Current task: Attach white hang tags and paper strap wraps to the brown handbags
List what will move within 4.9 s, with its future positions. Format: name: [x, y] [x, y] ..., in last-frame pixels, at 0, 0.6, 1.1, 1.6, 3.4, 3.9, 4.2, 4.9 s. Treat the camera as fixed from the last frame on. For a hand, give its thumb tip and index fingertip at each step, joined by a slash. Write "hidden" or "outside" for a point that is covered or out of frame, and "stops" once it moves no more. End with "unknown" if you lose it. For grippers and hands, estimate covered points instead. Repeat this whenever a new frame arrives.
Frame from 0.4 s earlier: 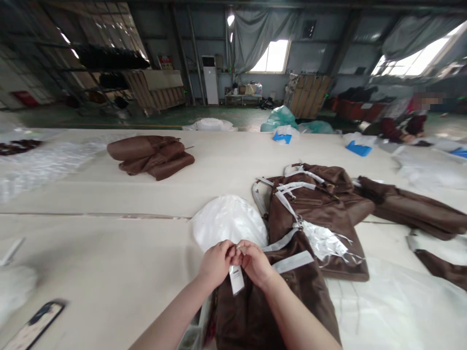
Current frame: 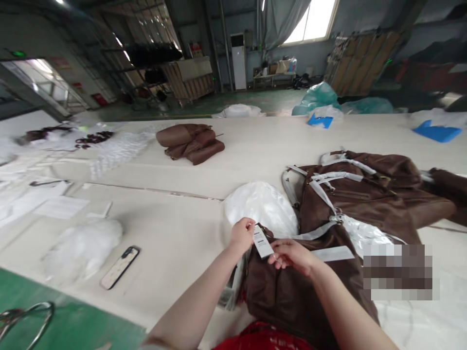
brown handbag: [306, 287] [306, 287] [306, 287] [306, 287] outside outside outside outside
brown handbag: [358, 209] [358, 209] [358, 209] [358, 209] [358, 209] [358, 209] [358, 209] [388, 231]
left hand: [251, 225]/[254, 224] [252, 227]/[255, 225] [262, 254]/[261, 243] [267, 254]/[273, 251] [287, 224]/[280, 220] [338, 237]/[312, 230] [336, 235]/[318, 231] [325, 234]/[313, 228]
right hand: [273, 249]/[268, 249] [263, 252]/[263, 260] [264, 244]/[264, 249] [271, 244]/[272, 252] outside outside unknown

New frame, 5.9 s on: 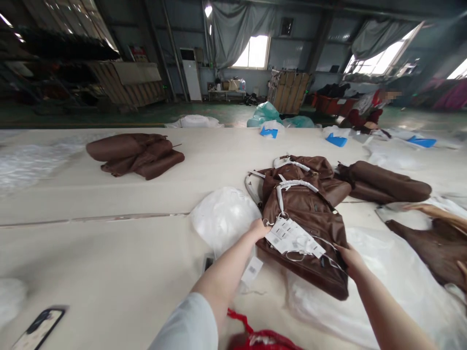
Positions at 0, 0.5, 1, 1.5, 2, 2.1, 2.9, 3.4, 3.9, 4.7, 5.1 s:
brown handbag: [306, 236] [327, 210] [306, 209] [260, 219] [249, 240] [251, 240] [252, 240] [252, 240] [252, 240] [217, 228] [247, 235]
bunch of white hang tags: [293, 238] [301, 233] [277, 291] [277, 291] [277, 291] [277, 291] [277, 291] [277, 291] hidden hidden hidden
white hang tag: hidden hidden hidden hidden hidden hidden [280, 291] [267, 280] [212, 273] [182, 236] [193, 229]
left hand: [272, 227]/[267, 226] [261, 220]/[260, 218] [256, 218]/[259, 216] [214, 222]/[218, 219] [211, 248]/[210, 249] [211, 249]/[210, 249] [208, 273]/[204, 263] [275, 288]/[268, 267] [220, 260]/[226, 267] [184, 225]/[185, 231] [193, 222]/[195, 227]
right hand: [331, 244]/[333, 241] [355, 225]/[361, 219] [350, 212]/[344, 214] [292, 200]/[290, 201] [288, 233]/[289, 238] [293, 247]/[295, 254] [281, 287]/[280, 292] [271, 278]/[270, 279] [237, 244]/[240, 248] [204, 207]/[207, 213] [211, 210]/[213, 214]

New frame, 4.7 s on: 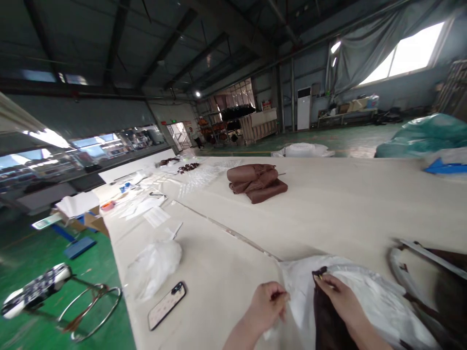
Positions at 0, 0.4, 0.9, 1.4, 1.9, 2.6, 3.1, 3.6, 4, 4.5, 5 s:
brown handbag: [332, 326] outside outside outside outside hidden hidden hidden hidden hidden hidden
white hang tag: [283, 309] [307, 327] [311, 342] outside [312, 341] outside outside outside outside outside outside
left hand: [289, 294]/[286, 303] [311, 317]/[309, 323] [317, 341]/[317, 336] outside/[326, 347] outside/[336, 346] unknown
right hand: [315, 275]/[317, 285] [345, 315]/[342, 317] unknown

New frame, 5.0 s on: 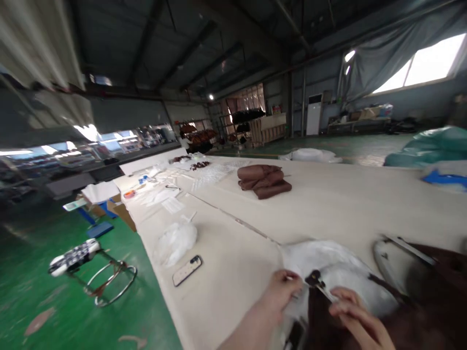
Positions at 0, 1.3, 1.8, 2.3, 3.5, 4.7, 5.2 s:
brown handbag: [358, 331] [358, 331] [358, 331] [358, 331] outside hidden hidden
white hang tag: [296, 303] [294, 313] [311, 303] [329, 292] [305, 337] hidden hidden
left hand: [305, 288]/[302, 286] [300, 285]/[296, 277] [307, 287]/[300, 280] [343, 322]/[322, 278] [318, 309]/[311, 306] unknown
right hand: [341, 310]/[334, 315] [300, 319]/[294, 318] unknown

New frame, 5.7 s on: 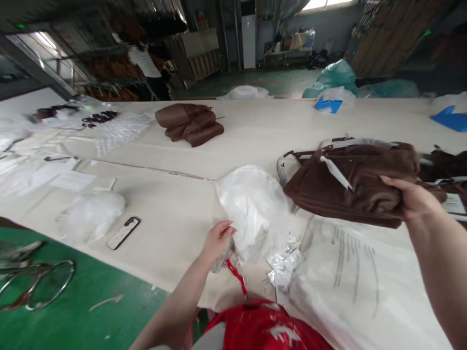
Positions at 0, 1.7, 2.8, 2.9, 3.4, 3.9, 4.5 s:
brown handbag: [350, 187] [247, 204] [247, 204] [247, 204] [259, 204] [244, 223] [251, 236]
white hang tag: hidden [261, 260] [223, 231] [215, 228] [176, 196] [199, 200] [220, 205]
left hand: [234, 230]/[233, 226] [233, 263]/[241, 249] [168, 226]/[173, 227] [166, 212]/[172, 213] [176, 191]/[184, 197] [198, 196]/[205, 199] [223, 199]/[228, 201]
right hand: [383, 175]/[372, 178] [265, 256]/[267, 266] [235, 232]/[238, 243] [233, 229]/[237, 241] [241, 173]/[248, 169] [240, 196]/[248, 203] [223, 207]/[226, 208]

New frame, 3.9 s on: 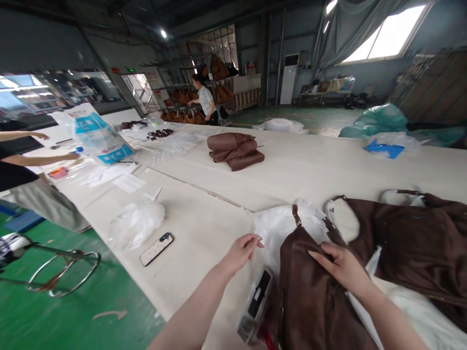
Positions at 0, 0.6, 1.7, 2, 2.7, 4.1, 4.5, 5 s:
brown handbag: [321, 297] [326, 317] [336, 323] [338, 322] [334, 308] stops
white hang tag: [258, 243] [275, 252] [275, 243] [277, 243] [272, 253] [277, 264] [278, 248] [280, 251]
left hand: [259, 239]/[262, 242] [280, 246]/[284, 249] [277, 246]/[280, 250] [281, 244]/[286, 250] [281, 243]/[284, 247] [286, 249]/[281, 244] [280, 246]/[279, 240] [289, 248]/[284, 246]
right hand: [311, 253]/[319, 263] [280, 256]/[280, 256] [286, 264]/[279, 248] [293, 248]/[285, 244] [302, 240]/[296, 244] [308, 244]/[300, 235] [280, 266]/[279, 237] [271, 271]/[265, 255]

